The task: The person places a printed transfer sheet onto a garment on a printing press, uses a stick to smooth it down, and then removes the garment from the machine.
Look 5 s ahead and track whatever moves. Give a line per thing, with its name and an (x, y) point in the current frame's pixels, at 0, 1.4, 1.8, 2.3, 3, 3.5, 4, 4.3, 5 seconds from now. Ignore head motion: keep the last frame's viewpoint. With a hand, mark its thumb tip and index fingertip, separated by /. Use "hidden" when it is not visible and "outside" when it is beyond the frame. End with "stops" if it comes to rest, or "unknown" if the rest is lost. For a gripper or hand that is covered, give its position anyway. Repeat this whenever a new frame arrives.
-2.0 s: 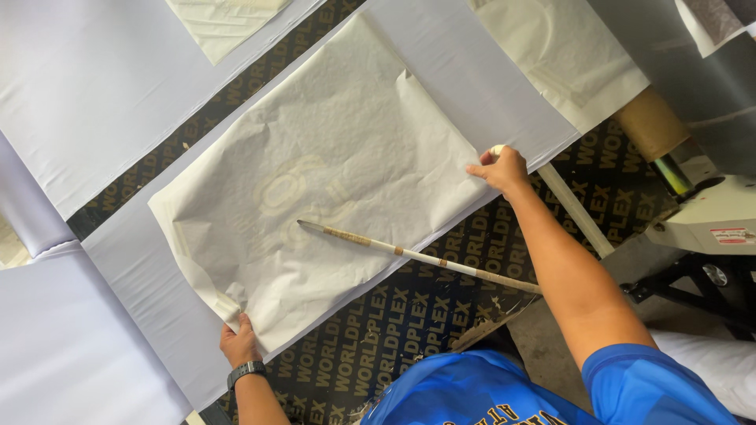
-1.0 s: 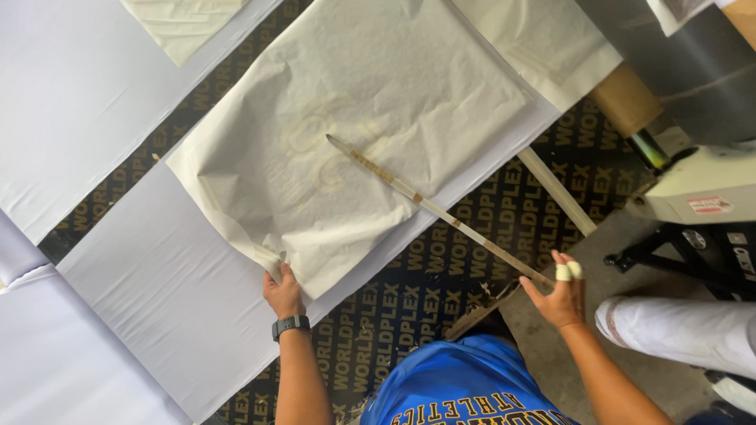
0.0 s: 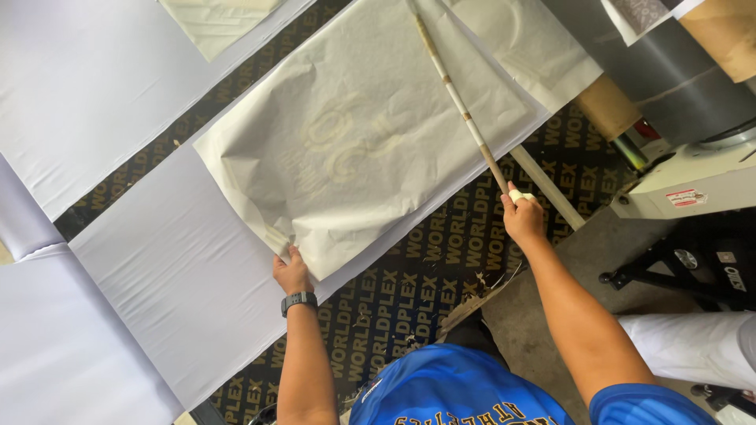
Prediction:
white printed transfer sheet: (360, 128) (369, 131) (368, 130) (366, 131) (360, 119) (368, 114) stops
long taped wooden stick: (461, 106) (503, 121) (506, 180) (474, 163) (467, 96) (460, 81) (557, 196) (555, 192) (475, 152)
left hand: (292, 245)/(291, 241) (307, 241)/(302, 241) (312, 241)/(295, 238) (314, 247)/(297, 241) (310, 247)/(274, 240) (346, 226)/(333, 211) (356, 229)/(346, 212) (371, 224)/(359, 205) (371, 227)/(362, 208)
right hand: (504, 195)/(509, 181) (546, 220)/(552, 206) (559, 267)/(565, 252) (531, 252)/(534, 237) (520, 184)/(524, 168) (511, 175)/(513, 158) (573, 307)/(580, 291) (582, 315)/(590, 300) (531, 243)/(533, 227)

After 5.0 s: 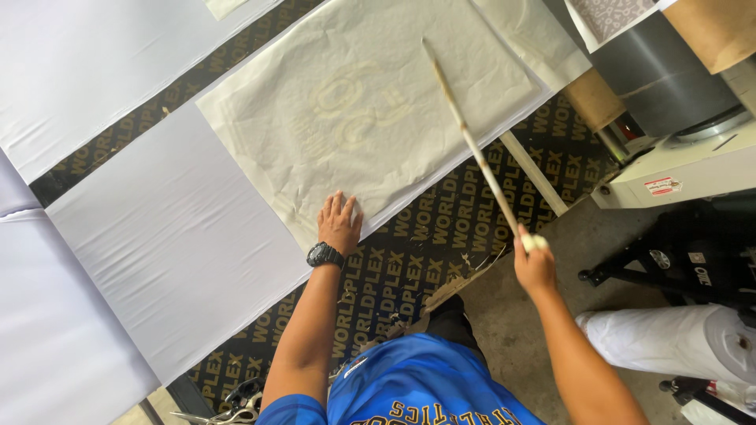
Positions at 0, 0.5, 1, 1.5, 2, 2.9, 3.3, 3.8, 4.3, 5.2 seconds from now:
long taped wooden stick: (474, 144) (476, 74) (547, 198) (472, 206) (441, 137) (370, 116) (452, 64) (522, 139) (548, 160) (506, 158)
left hand: (360, 215)/(353, 196) (358, 214)/(352, 196) (359, 206)/(355, 194) (360, 213)/(352, 196) (366, 224)/(355, 207) (375, 238)/(357, 215) (375, 238)/(358, 215) (375, 236)/(358, 214) (374, 235)/(357, 213) (343, 308)/(327, 290)
right hand: (517, 242)/(519, 227) (500, 156)/(505, 142) (564, 310)/(572, 295) (525, 306)/(530, 291) (489, 232)/(493, 218) (441, 193)/(442, 177) (480, 154)/(487, 140) (531, 247)/(539, 234) (549, 287)/(559, 276) (529, 264)/(537, 250)

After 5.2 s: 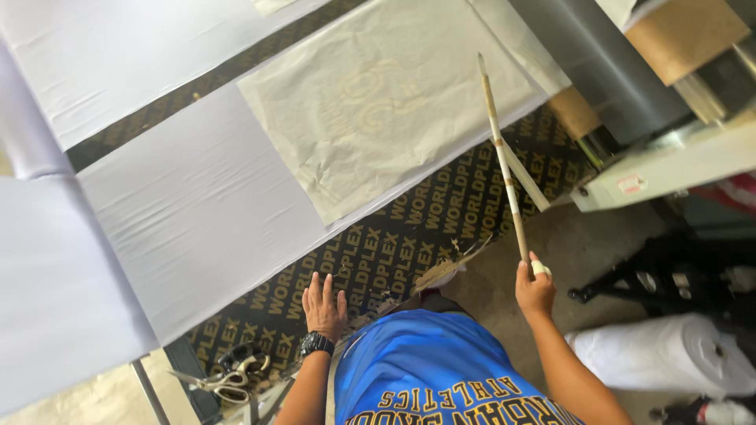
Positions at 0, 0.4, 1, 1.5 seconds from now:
long taped wooden stick: (503, 163) (450, 143) (390, 171) (375, 190)
left hand: (342, 294)/(328, 276) (345, 293)/(329, 276) (336, 282)/(313, 269) (339, 286)/(323, 277)
right hand: (521, 263)/(529, 251) (491, 240)/(496, 226) (464, 236)/(464, 223) (459, 224)/(458, 212)

